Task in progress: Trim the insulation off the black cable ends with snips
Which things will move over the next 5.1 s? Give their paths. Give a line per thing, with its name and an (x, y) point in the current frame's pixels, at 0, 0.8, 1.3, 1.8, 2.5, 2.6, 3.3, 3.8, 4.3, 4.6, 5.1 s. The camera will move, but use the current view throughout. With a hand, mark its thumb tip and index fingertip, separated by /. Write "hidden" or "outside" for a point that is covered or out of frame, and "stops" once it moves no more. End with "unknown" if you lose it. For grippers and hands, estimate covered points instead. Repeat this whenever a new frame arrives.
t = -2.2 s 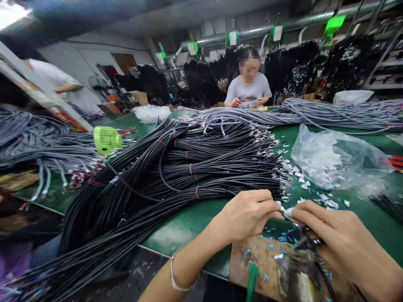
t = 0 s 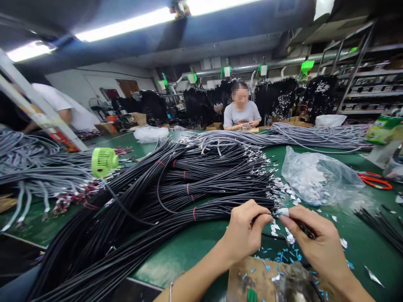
small black snips: (305, 228) (303, 232) (305, 219) (300, 235) (304, 232) (303, 233) (301, 213) (305, 217) (303, 234) (314, 213) (304, 230)
left hand: (269, 215)/(273, 221) (271, 217)/(274, 226) (266, 223)/(280, 235) (264, 226)/(281, 234) (266, 213)/(268, 214) (264, 211)/(268, 214) (275, 220)/(277, 221) (272, 218)/(277, 231) (273, 220)/(275, 229) (270, 216)/(273, 223) (274, 221)/(273, 226)
right hand: (283, 220)/(283, 223) (282, 221)/(280, 219) (283, 214)/(275, 209) (280, 227)/(270, 217) (284, 220)/(278, 212) (282, 221)/(278, 214) (280, 215)/(279, 218) (295, 208)/(297, 213) (292, 226)/(281, 227) (299, 201)/(298, 207) (287, 222)/(283, 221)

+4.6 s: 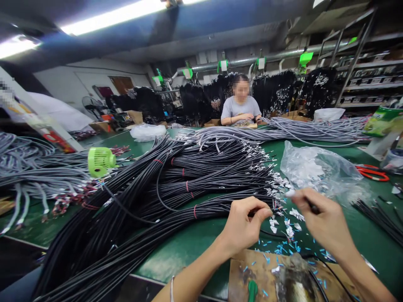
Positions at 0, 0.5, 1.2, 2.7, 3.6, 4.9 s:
small black snips: (312, 206) (302, 222) (309, 217) (309, 216) (310, 227) (303, 225)
left hand: (268, 209)/(272, 217) (272, 214)/(272, 219) (268, 208)/(272, 221) (269, 211)/(272, 229) (268, 209)/(277, 196) (264, 208)/(273, 210)
right hand: (297, 194)/(296, 200) (285, 215)/(282, 214) (286, 213)/(281, 207) (282, 214)/(277, 202) (286, 214)/(284, 195) (281, 215)/(272, 210)

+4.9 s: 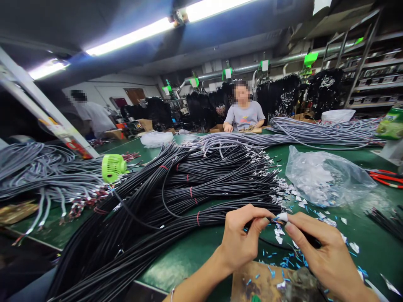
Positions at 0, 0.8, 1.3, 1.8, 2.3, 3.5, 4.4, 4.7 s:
small black snips: (309, 237) (307, 236) (306, 238) (307, 233) (308, 233) (302, 222) (318, 222) (322, 232)
left hand: (266, 218)/(276, 220) (267, 220)/(275, 217) (268, 219)/(272, 226) (277, 221)/(274, 241) (277, 224)/(276, 242) (282, 219)/(275, 238) (280, 224)/(278, 230) (280, 226)/(278, 229)
right hand: (285, 225)/(275, 220) (284, 225)/(276, 218) (285, 226)/(281, 221) (284, 226)/(286, 222) (282, 225)/(282, 226) (295, 213)/(295, 218) (285, 221)/(283, 207) (287, 225)/(286, 213)

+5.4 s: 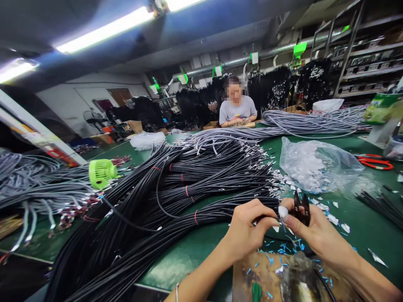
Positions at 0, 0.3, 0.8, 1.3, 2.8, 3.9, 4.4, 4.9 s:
small black snips: (302, 210) (322, 196) (310, 214) (309, 219) (314, 225) (310, 219) (321, 195) (306, 201)
left hand: (277, 219)/(277, 224) (272, 213)/(273, 232) (273, 211)/(276, 227) (271, 209)/(274, 225) (274, 217)/(274, 221) (268, 204)/(269, 214) (253, 211)/(258, 207) (233, 184)/(244, 181)
right hand: (280, 214)/(283, 220) (301, 194)/(304, 201) (284, 210)/(282, 198) (282, 213)/(279, 199) (287, 213)/(286, 201) (288, 212)/(287, 196) (300, 187)/(297, 198) (287, 198)/(287, 196)

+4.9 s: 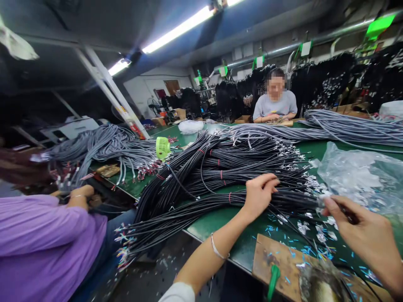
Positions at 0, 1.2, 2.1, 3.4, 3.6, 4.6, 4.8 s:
small black snips: (348, 214) (366, 226) (362, 244) (355, 233) (357, 232) (374, 228) (374, 231)
black cable bundle with red tie: (230, 199) (238, 198) stops
left hand: (269, 178)/(279, 178) (323, 211)/(326, 210) (310, 204)/(315, 205) (312, 202)/(315, 206) (312, 203)/(318, 205) (327, 217)/(327, 224) (320, 207)/(322, 227)
right hand: (326, 204)/(324, 204) (332, 211)/(330, 211) (336, 220)/(336, 221) (326, 215)/(320, 205) (327, 214)/(319, 206) (338, 214)/(338, 220) (337, 214)/(335, 213)

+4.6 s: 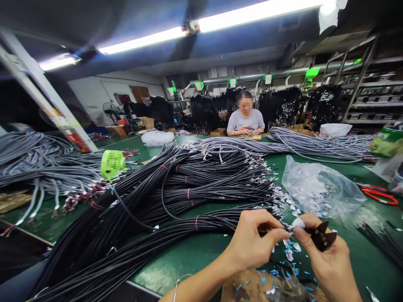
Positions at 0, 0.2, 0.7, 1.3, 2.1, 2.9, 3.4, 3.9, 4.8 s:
small black snips: (322, 237) (323, 240) (318, 232) (335, 230) (311, 240) (320, 246) (327, 243) (316, 245) (312, 246)
left hand: (287, 232)/(288, 239) (281, 221)/(284, 243) (297, 236)/(290, 245) (282, 227)/(284, 228) (288, 232)/(282, 233) (273, 225)/(277, 234) (275, 224)/(278, 231) (287, 232)/(279, 240) (272, 224)/(277, 230)
right hand: (296, 227)/(296, 232) (295, 227)/(293, 226) (291, 229)/(293, 240) (305, 222)/(312, 240) (290, 230)/(291, 227) (292, 229)/(292, 237) (298, 227)/(296, 230) (292, 232)/(285, 229) (288, 229)/(290, 237)

